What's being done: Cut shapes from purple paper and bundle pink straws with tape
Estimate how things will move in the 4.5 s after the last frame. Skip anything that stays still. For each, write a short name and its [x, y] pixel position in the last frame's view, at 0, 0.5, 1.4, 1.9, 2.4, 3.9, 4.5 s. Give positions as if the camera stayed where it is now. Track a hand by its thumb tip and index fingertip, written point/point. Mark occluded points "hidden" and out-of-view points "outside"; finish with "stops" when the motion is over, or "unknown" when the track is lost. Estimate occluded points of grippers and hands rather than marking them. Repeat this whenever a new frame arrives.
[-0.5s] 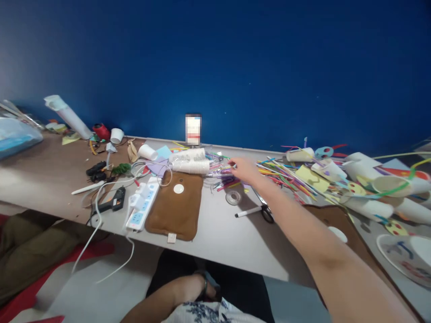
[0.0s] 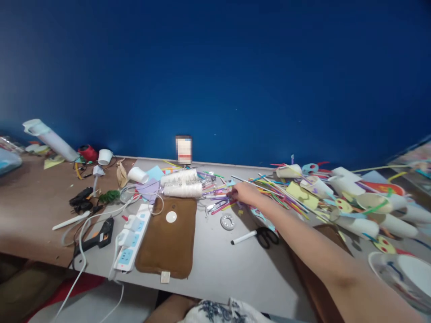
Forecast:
purple paper sheet: [148, 190] [148, 190] [148, 190] [148, 190] [135, 171] [210, 245] [212, 257]
white paper cup: [137, 175] [137, 175] [137, 175] [137, 175] hidden [134, 165] [196, 211]
plastic sleeve of stacked paper cups: [182, 185] [182, 185] [173, 187] [178, 183] stops
right hand: [230, 193]/[234, 195] [245, 191]/[239, 191] [173, 182]/[172, 177] [146, 180]/[152, 178] [149, 163]/[146, 164] [219, 230]/[217, 222] [193, 193]/[198, 192]

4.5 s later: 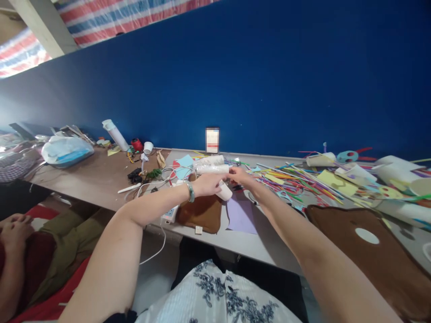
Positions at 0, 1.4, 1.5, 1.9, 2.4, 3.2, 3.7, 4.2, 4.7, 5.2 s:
purple paper sheet: [240, 215] [240, 215] [240, 215] [240, 215] [240, 215] [249, 212] [245, 215] [261, 209] stops
white paper cup: [224, 191] [229, 194] [232, 195] [265, 188] [264, 196] [290, 198] [248, 204] [247, 199] [242, 197] [247, 199]
plastic sleeve of stacked paper cups: [212, 165] [176, 147] [174, 146] [172, 155] [166, 158] stops
right hand: [223, 174]/[227, 174] [229, 204]/[227, 192] [232, 200]/[233, 199] [268, 187]/[273, 186] [264, 195]/[268, 190] [295, 197]/[295, 191] [252, 206]/[250, 194] [243, 203]/[240, 189] [242, 202]/[242, 186] [274, 198]/[278, 199]

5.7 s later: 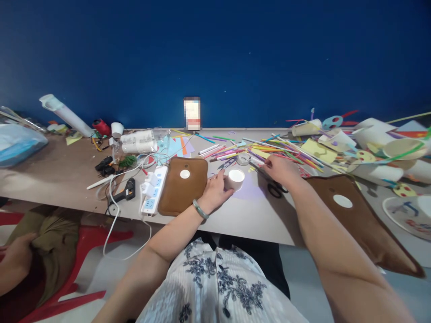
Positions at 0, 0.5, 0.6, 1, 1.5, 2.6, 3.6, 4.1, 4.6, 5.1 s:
white marker with purple tip: hidden hidden hidden hidden hidden [251, 162] [256, 178] [250, 182] stops
left hand: [233, 191]/[226, 170] [223, 185]/[227, 172] [222, 184]/[227, 172] [222, 184]/[227, 171] [223, 184]/[228, 171] [234, 177]/[232, 187] [241, 186]/[240, 165] [234, 187]/[234, 173] [227, 186]/[231, 173] [241, 182]/[240, 159]
right hand: [262, 165]/[264, 166] [235, 151]/[236, 154] unknown

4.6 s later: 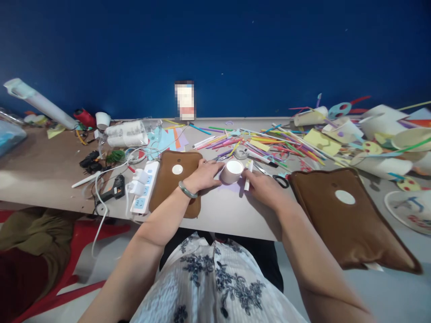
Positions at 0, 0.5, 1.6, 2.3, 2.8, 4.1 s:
white marker with purple tip: [249, 176] [250, 174] [240, 192] [240, 194] [252, 187] [233, 191]
left hand: [222, 182]/[227, 168] [238, 178]/[237, 153] [236, 174]/[237, 163] stops
right hand: [251, 184]/[241, 177] [251, 185]/[241, 177] [234, 193]/[231, 190] [233, 193]/[232, 192] [245, 187]/[243, 188] [228, 191]/[225, 186]

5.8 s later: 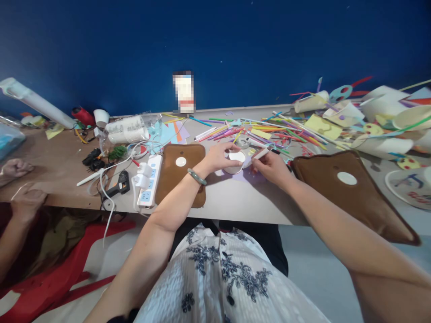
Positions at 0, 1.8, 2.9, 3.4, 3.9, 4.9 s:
white paper cup: [235, 161] [235, 161] [235, 161] [235, 161] [236, 159] [266, 103]
white marker with purple tip: hidden [230, 139] hidden [237, 122] [246, 139] [288, 94]
left hand: [241, 163]/[240, 151] [242, 165]/[239, 150] [243, 162]/[239, 152] [244, 164]/[240, 153] [226, 141]/[224, 141] [221, 150]/[223, 147]

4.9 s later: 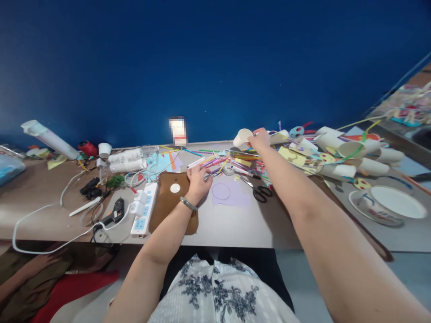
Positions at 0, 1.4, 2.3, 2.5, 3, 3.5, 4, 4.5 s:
white marker with purple tip: [257, 134] [254, 179] [245, 193] [240, 197] [246, 191] [248, 171] [259, 143] [246, 160]
left hand: [210, 177]/[211, 174] [196, 179]/[201, 175] [211, 186]/[209, 187] [209, 194]/[206, 178] [208, 195]/[209, 182] [208, 197]/[210, 183] stops
right hand: [248, 140]/[251, 133] [249, 194]/[247, 189] [245, 205]/[240, 205] [246, 208]/[238, 207] [241, 203]/[240, 200] [244, 185]/[242, 180] [250, 155]/[250, 151] [239, 171]/[241, 168]

